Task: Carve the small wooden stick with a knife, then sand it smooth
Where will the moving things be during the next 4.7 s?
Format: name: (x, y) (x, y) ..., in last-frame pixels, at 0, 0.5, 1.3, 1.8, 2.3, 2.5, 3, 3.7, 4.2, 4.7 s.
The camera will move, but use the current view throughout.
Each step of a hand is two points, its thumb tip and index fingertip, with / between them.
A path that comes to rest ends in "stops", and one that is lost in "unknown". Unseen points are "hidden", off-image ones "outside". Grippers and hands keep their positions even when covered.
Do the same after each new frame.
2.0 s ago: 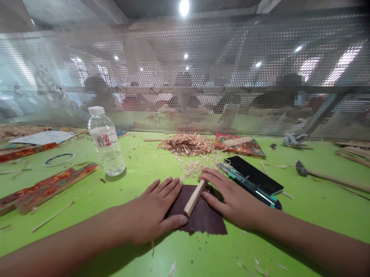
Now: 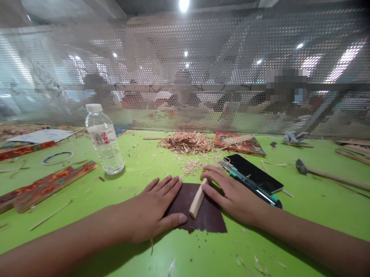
small flat wooden stick: (198, 199) (202, 207) (205, 218) (204, 221) (207, 219) (207, 218) (200, 215) (198, 220) (208, 224) (213, 236)
right hand: (203, 186)/(200, 179) (201, 192)/(200, 186) (200, 198)/(197, 191) (199, 200)/(196, 194) (212, 254)/(191, 185) (212, 255)/(191, 184) (200, 223)/(199, 191) (199, 216)/(197, 194) (200, 207)/(200, 197) (201, 215)/(200, 202)

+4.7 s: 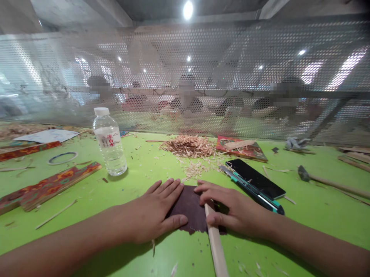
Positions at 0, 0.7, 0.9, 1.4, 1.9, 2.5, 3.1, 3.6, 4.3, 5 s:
small flat wooden stick: (216, 241) (213, 233) (212, 234) (207, 230) (205, 231) (203, 215) (207, 232) (222, 209) (206, 221) (211, 231)
right hand: (204, 219)/(202, 206) (203, 215)/(198, 193) (208, 239)/(195, 193) (208, 246)/(198, 199) (202, 223)/(200, 199) (201, 207)/(204, 195) (203, 219)/(202, 201) (216, 192)/(207, 193) (203, 196)/(205, 195) (204, 208)/(200, 189)

